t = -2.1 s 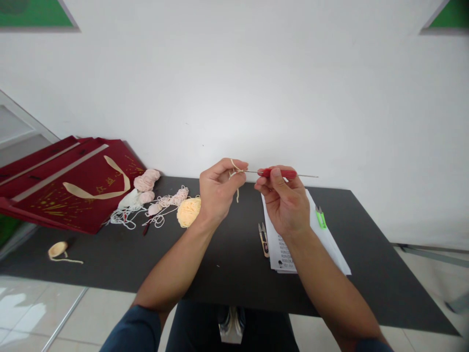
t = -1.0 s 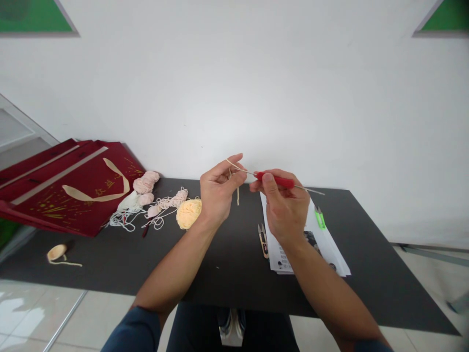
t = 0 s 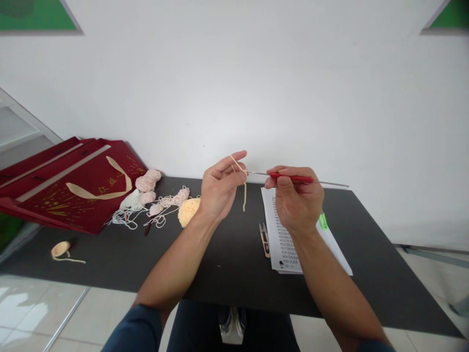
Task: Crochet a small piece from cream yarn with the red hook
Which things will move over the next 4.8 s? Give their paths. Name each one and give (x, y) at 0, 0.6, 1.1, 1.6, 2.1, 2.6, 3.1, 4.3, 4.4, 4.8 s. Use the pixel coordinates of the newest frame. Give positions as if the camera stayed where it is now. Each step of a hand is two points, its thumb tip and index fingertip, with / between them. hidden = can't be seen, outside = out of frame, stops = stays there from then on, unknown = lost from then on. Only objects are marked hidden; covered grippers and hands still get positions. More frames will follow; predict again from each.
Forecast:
red crochet hook: (292, 178) (295, 182) (288, 178) (271, 178) (277, 179) (291, 182) (287, 192) (281, 193) (289, 189) (274, 205)
small cream crochet piece: (245, 174) (243, 184) (242, 186) (246, 177) (243, 175) (243, 174) (241, 172) (243, 174) (244, 175) (245, 170)
left hand: (248, 175)/(246, 153) (247, 186)/(252, 171) (243, 187)/(247, 178) (250, 177)/(249, 158) (249, 177)/(250, 167) (246, 175)/(247, 165) (243, 173)/(245, 164) (246, 175)/(246, 160) (248, 175)/(248, 161) (248, 169)/(241, 155)
right hand: (280, 175)/(283, 174) (280, 180)/(284, 179) (279, 178)/(281, 177) (269, 173)/(267, 173) (272, 175)/(272, 175) (280, 178)/(284, 178) (270, 188)/(276, 183) (267, 188)/(267, 184) (271, 186)/(273, 182) (256, 196)/(262, 190)

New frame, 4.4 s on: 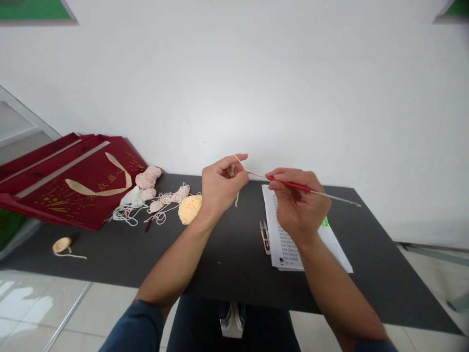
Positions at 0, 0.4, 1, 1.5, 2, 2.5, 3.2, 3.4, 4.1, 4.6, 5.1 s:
red crochet hook: (290, 185) (274, 201) (289, 183) (304, 178) (299, 174) (301, 190) (287, 170) (284, 168) (300, 182) (281, 191) (278, 186)
small cream crochet piece: (244, 171) (245, 165) (245, 170) (250, 181) (249, 180) (248, 189) (247, 174) (246, 172) (248, 174) (242, 168) (243, 167)
left hand: (248, 171)/(248, 156) (247, 165)/(241, 150) (251, 170)/(249, 155) (252, 182)/(258, 168) (252, 182)/(253, 172) (247, 192)/(255, 182) (251, 177)/(254, 172) (249, 175)/(251, 168) (249, 175)/(253, 161) (247, 169)/(241, 151) (247, 167)/(239, 150)
right hand: (271, 182)/(273, 178) (256, 192)/(261, 186) (272, 180)/(274, 177) (283, 176)/(290, 176) (286, 171)/(292, 172) (277, 191)/(282, 190) (282, 164)/(285, 169) (279, 161)/(278, 167) (280, 179)/(286, 176) (264, 186)/(268, 179) (266, 181)/(267, 174)

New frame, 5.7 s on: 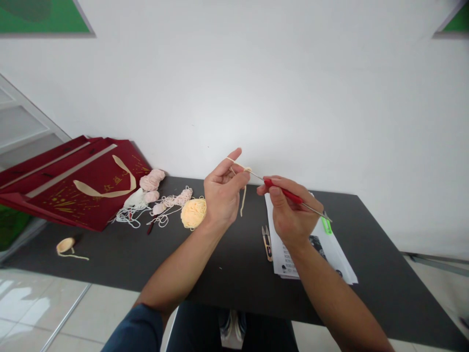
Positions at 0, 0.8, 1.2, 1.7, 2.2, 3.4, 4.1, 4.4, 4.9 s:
red crochet hook: (284, 192) (286, 189) (292, 190) (309, 187) (306, 186) (281, 202) (300, 188) (285, 197) (291, 199)
small cream crochet piece: (247, 170) (248, 172) (249, 176) (254, 187) (253, 190) (248, 171) (251, 179) (247, 175) (251, 182)
left hand: (251, 171)/(239, 150) (252, 176)/(250, 154) (254, 176)/(251, 160) (256, 188)/(262, 171) (255, 190)/(260, 179) (252, 171)/(240, 149) (255, 181)/(255, 160) (252, 176)/(250, 161) (250, 183)/(258, 171)
right hand: (270, 187)/(271, 180) (271, 187)/(275, 181) (277, 187)/(278, 183) (290, 185)/(296, 185) (289, 183)/(294, 184) (267, 193)/(269, 185) (279, 185)/(282, 184) (268, 194)/(268, 189) (274, 193)/(272, 192)

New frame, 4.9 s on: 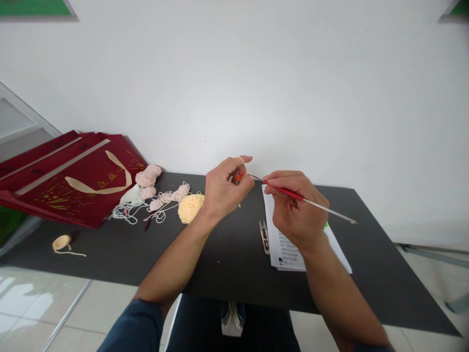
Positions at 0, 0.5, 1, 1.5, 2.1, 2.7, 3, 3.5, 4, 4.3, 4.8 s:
red crochet hook: (285, 192) (304, 180) (289, 171) (286, 170) (281, 197) (281, 174) (280, 180) (282, 189) (275, 173) (277, 173) (267, 184)
small cream crochet piece: (246, 176) (248, 188) (246, 177) (247, 175) (246, 167) (247, 169) (244, 168) (237, 168) (243, 169) (242, 168) (235, 163)
left hand: (245, 177)/(253, 164) (252, 190)/(259, 176) (250, 178)/(250, 172) (252, 176)/(251, 162) (248, 167)/(242, 147) (251, 171)/(243, 149) (246, 169)/(239, 150) (236, 171)/(233, 149) (243, 170)/(238, 148) (244, 170)/(237, 148) (240, 165)/(228, 146)
right hand: (268, 186)/(267, 185) (282, 180)/(288, 181) (283, 167)/(284, 171) (282, 165)/(283, 169) (263, 190)/(269, 185) (279, 167)/(277, 168) (275, 172)/(274, 172) (272, 181)/(273, 181) (276, 159)/(265, 172) (277, 159)/(268, 170) (265, 176)/(261, 169)

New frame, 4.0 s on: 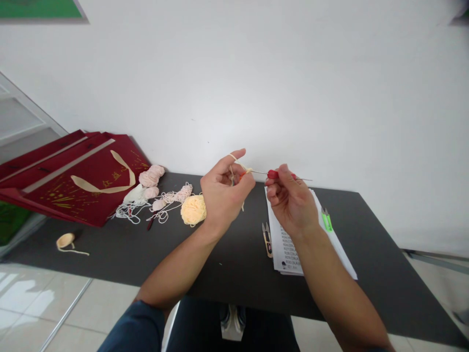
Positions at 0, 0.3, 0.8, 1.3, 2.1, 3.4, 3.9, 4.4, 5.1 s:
red crochet hook: (282, 176) (284, 176) (274, 187) (281, 188) (285, 183) (294, 185) (292, 200) (307, 194) (290, 178)
small cream crochet piece: (249, 171) (249, 171) (242, 165) (245, 168) (248, 171) (248, 170) (250, 174) (250, 192) (248, 185)
left hand: (250, 173)/(244, 150) (250, 172)/(244, 150) (247, 168)/(235, 148) (246, 170)/(240, 149) (244, 175)/(248, 162) (255, 174)/(249, 150) (251, 176)/(250, 153) (251, 194)/(264, 176) (252, 186)/(249, 180)
right hand: (284, 162)/(272, 175) (285, 162)/(275, 173) (272, 179)/(269, 171) (268, 180)/(265, 173) (281, 172)/(277, 177) (276, 183)/(278, 179) (270, 193)/(271, 190) (284, 190)/(291, 192) (287, 171)/(288, 180)

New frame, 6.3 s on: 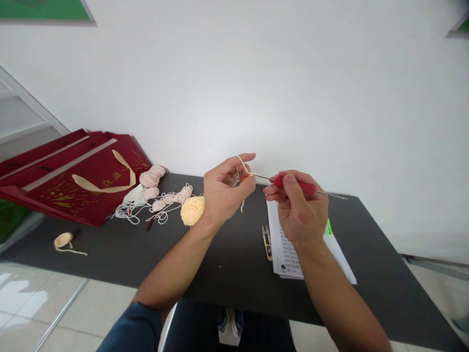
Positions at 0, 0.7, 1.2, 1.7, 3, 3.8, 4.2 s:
red crochet hook: (295, 185) (298, 189) (307, 178) (292, 180) (307, 181) (282, 203) (291, 188)
small cream crochet piece: (251, 175) (247, 172) (260, 180) (262, 177) (257, 179) (255, 169) (253, 170)
left hand: (257, 176)/(256, 154) (247, 174)/(247, 156) (261, 181)/(264, 161) (269, 179)/(262, 163) (258, 182)/(258, 166) (258, 169)/(249, 154) (257, 173)/(255, 151)
right hand: (286, 174)/(281, 174) (288, 177)/(284, 179) (302, 166)/(296, 174) (290, 172)/(287, 173) (298, 175)/(298, 176) (265, 196)/(273, 191) (278, 186)/(284, 182)

